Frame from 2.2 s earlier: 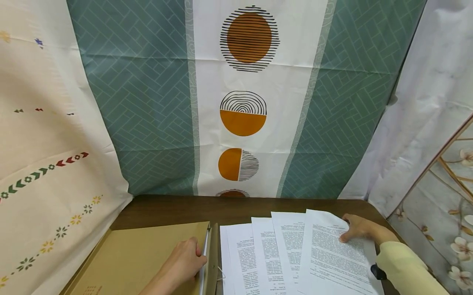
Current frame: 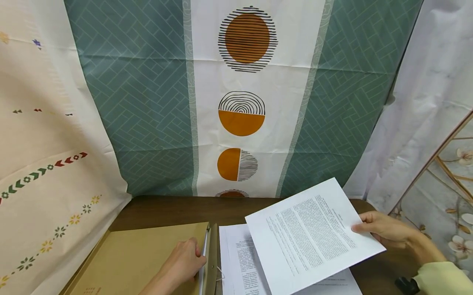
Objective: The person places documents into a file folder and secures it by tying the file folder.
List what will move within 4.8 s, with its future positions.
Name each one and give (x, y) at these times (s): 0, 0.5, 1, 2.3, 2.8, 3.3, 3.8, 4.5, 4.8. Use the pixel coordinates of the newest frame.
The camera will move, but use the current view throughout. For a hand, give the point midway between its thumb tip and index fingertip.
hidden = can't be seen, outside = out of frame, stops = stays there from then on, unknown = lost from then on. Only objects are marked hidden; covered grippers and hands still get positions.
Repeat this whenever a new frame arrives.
printed white paper sheet: (311, 236) (296, 224) (275, 243) (259, 247) (253, 250) (232, 260) (227, 261) (220, 260) (220, 261)

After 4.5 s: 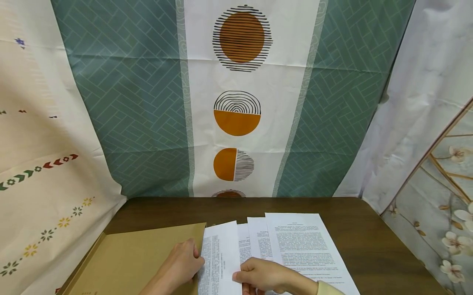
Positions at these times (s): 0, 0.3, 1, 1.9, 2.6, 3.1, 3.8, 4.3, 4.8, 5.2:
printed white paper sheet: (217, 262) (216, 263) (212, 263) (208, 259) (204, 260) hidden hidden hidden hidden hidden
right hand: (237, 285) (231, 275) (217, 274) (208, 284) (205, 276) (244, 257) (299, 223) (303, 221) (304, 223) (307, 221)

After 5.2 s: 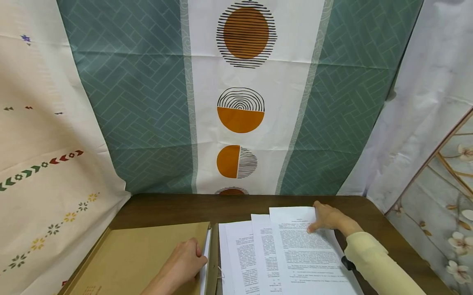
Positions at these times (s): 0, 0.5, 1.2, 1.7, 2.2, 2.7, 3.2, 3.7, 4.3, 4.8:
printed white paper sheet: (310, 250) (308, 253) (317, 251) (311, 245) (280, 222) (270, 239) (271, 241) (258, 239) (247, 246) (231, 260)
right hand: (310, 219) (313, 222) (332, 219) (341, 214) (321, 206) (309, 221) (312, 225) (296, 226) (283, 237) (271, 280)

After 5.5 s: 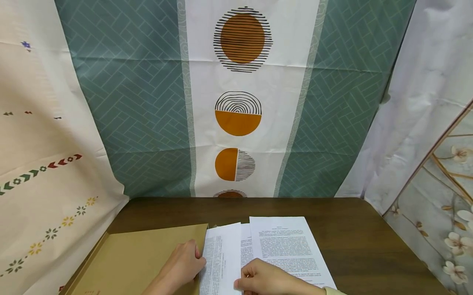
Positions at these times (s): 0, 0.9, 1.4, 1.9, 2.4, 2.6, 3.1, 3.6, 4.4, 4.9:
printed white paper sheet: (218, 262) (212, 263) (209, 262) (207, 260) (205, 260) hidden hidden hidden hidden hidden
right hand: (241, 290) (220, 286) (212, 290) (208, 286) (209, 279) (217, 263) (262, 234) (281, 224) (286, 227) (287, 225)

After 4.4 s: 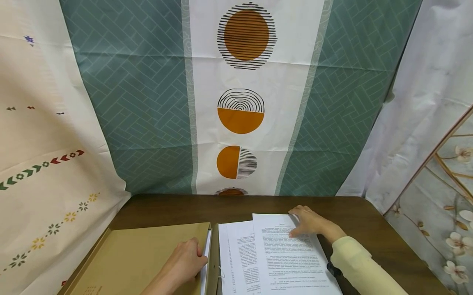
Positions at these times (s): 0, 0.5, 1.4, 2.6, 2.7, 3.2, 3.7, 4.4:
printed white paper sheet: (292, 254) (293, 253) (295, 251) (298, 234) (292, 230) (270, 236) (260, 239) (253, 241)
right hand: (287, 225) (288, 223) (303, 222) (329, 209) (326, 208) (306, 213) (295, 223) (288, 230)

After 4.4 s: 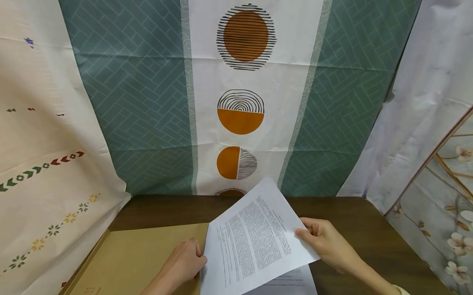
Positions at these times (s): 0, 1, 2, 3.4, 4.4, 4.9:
printed white paper sheet: (253, 242) (222, 261) (213, 260) hidden hidden hidden
printed white paper sheet: (290, 283) (290, 283) (290, 283) (290, 283) (272, 253) (273, 253)
right hand: (288, 231) (246, 288) (218, 286) (257, 221) (276, 225) (275, 223)

